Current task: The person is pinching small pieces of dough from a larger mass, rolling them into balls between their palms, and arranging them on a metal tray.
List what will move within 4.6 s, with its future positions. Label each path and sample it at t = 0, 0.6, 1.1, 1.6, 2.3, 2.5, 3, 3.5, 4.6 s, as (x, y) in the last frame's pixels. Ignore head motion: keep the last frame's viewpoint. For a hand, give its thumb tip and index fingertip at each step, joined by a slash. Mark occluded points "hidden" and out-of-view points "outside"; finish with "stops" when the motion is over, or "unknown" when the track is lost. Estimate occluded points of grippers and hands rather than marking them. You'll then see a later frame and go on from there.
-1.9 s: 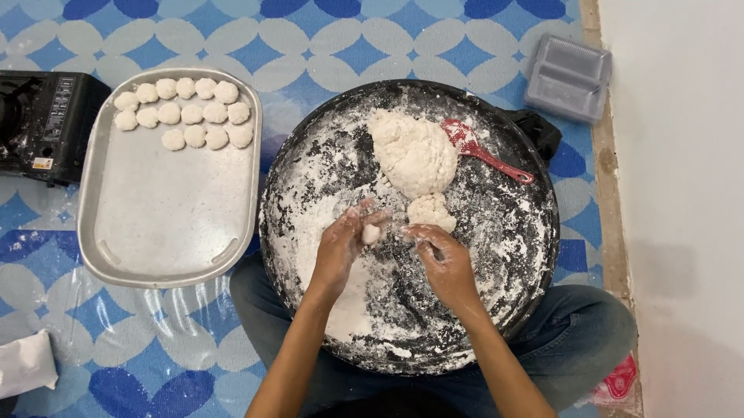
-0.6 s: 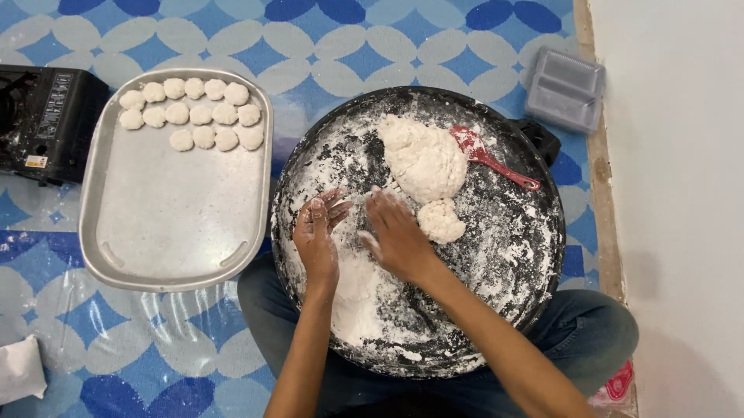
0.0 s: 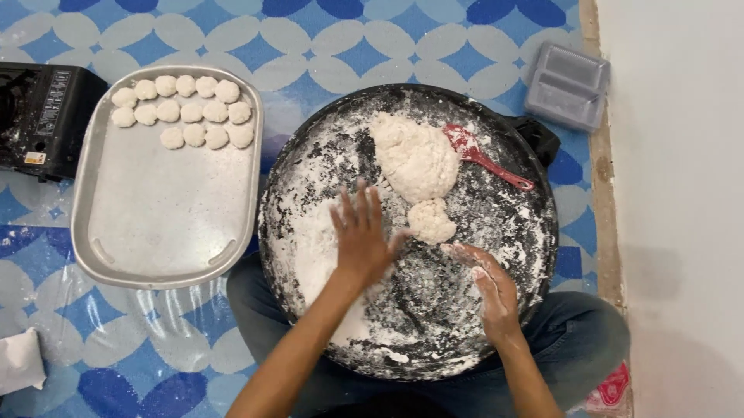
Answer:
small dough ball: (363, 228) (360, 218) (358, 209) (369, 216) (383, 225) (385, 227) (388, 232) (375, 224) hidden
left hand: (409, 229)/(371, 188) (416, 224)/(390, 171) (370, 171)/(328, 128) (403, 244)/(387, 197) (414, 264)/(404, 222) (405, 229)/(376, 187) (415, 278)/(411, 236) (392, 266)/(370, 222) (320, 200)/(331, 168)
right hand: (478, 273)/(459, 249) (485, 278)/(472, 250) (484, 281)/(470, 251) (481, 281)/(466, 250) (471, 269)/(455, 245) (473, 262)/(454, 239) (480, 265)/(460, 241) (484, 262)/(474, 231) (355, 250)/(365, 213)

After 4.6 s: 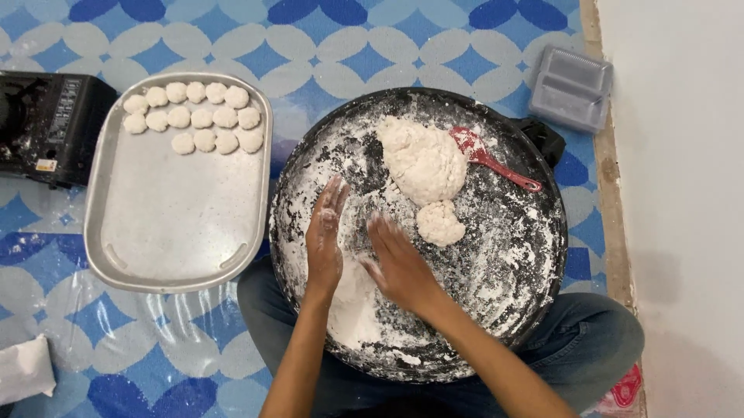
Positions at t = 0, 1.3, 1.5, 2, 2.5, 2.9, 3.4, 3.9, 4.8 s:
small dough ball: hidden hidden hidden hidden (400, 238) (401, 251) (409, 254) (402, 252) (398, 240)
left hand: (327, 209)/(335, 176) (313, 211)/(330, 188) (334, 216)/(344, 197) (384, 239)/(395, 221) (397, 237)/(398, 227) (402, 248)/(410, 243) (402, 262)/(409, 245) (393, 245)/(409, 226) (386, 233)/(396, 226)
right hand: (361, 257)/(370, 219) (352, 268)/(362, 226) (380, 283)/(377, 241) (421, 253)/(421, 227) (413, 250)/(421, 219) (393, 256)/(416, 207) (409, 247)/(433, 195) (406, 244)/(430, 197) (402, 232)/(424, 191)

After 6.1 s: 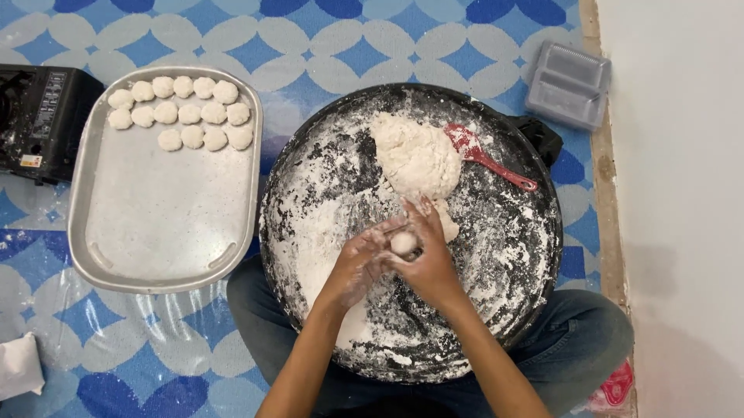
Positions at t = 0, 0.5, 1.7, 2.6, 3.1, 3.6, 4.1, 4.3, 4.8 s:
small dough ball: (403, 243) (390, 240) (387, 243) (380, 241) (381, 241) (388, 266) (389, 230) (382, 230) (381, 232)
left hand: (384, 237)/(393, 221) (382, 235)/(389, 225) (390, 247)/(380, 212) (379, 230)/(374, 213) (383, 234)/(384, 212) (320, 219)/(375, 198) (329, 218)/(335, 200) (341, 218)/(346, 203) (374, 232)/(376, 223)
right hand: (378, 255)/(404, 203) (394, 245)/(403, 210) (389, 267)/(398, 208) (378, 248)/(408, 206) (390, 252)/(419, 214) (377, 282)/(380, 240) (381, 231)/(384, 210) (392, 222)/(395, 206) (433, 239)/(429, 229)

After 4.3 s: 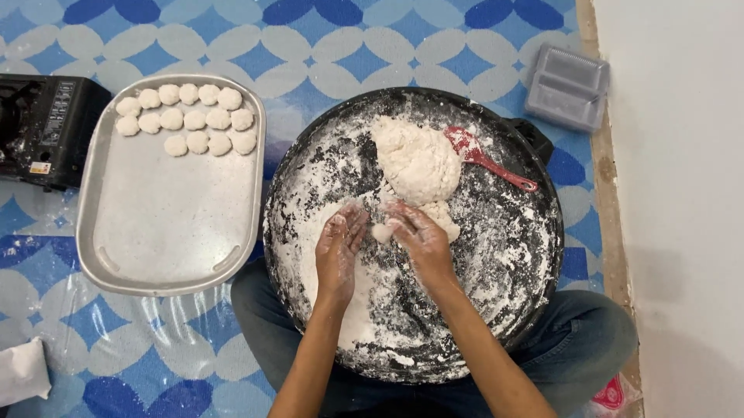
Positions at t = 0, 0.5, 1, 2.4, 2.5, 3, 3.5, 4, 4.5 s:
left hand: (341, 220)/(345, 206) (374, 234)/(375, 225) (377, 227)/(375, 219) (406, 258)/(412, 236) (406, 260)/(411, 237) (393, 247)/(384, 226) (378, 237)/(367, 214) (374, 235)/(370, 219) (377, 233)/(379, 228)
right hand: (391, 224)/(394, 209) (432, 241)/(428, 231) (418, 277)/(403, 248) (412, 251)/(430, 219) (411, 251)/(431, 218) (416, 245)/(432, 214) (425, 250)/(433, 225) (418, 251)/(420, 232) (418, 252)/(417, 237)

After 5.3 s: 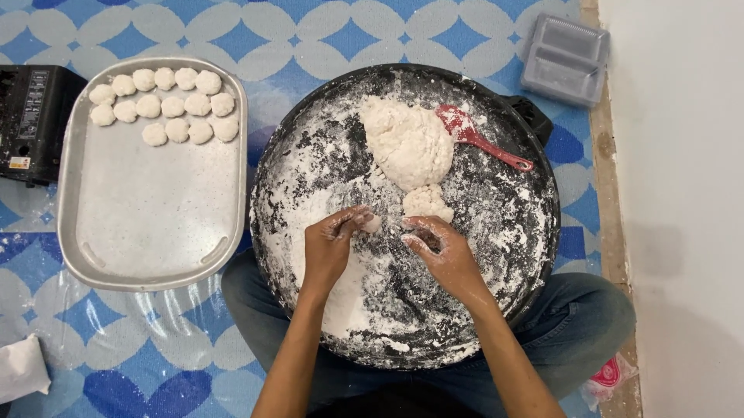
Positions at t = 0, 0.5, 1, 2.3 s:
left hand: (364, 219)/(366, 213) (352, 216)/(356, 206) (363, 227)/(361, 215) (339, 217)/(360, 205)
right hand: (409, 236)/(408, 219) (409, 239)/(408, 223) (407, 240)/(405, 222) (370, 234)/(391, 196)

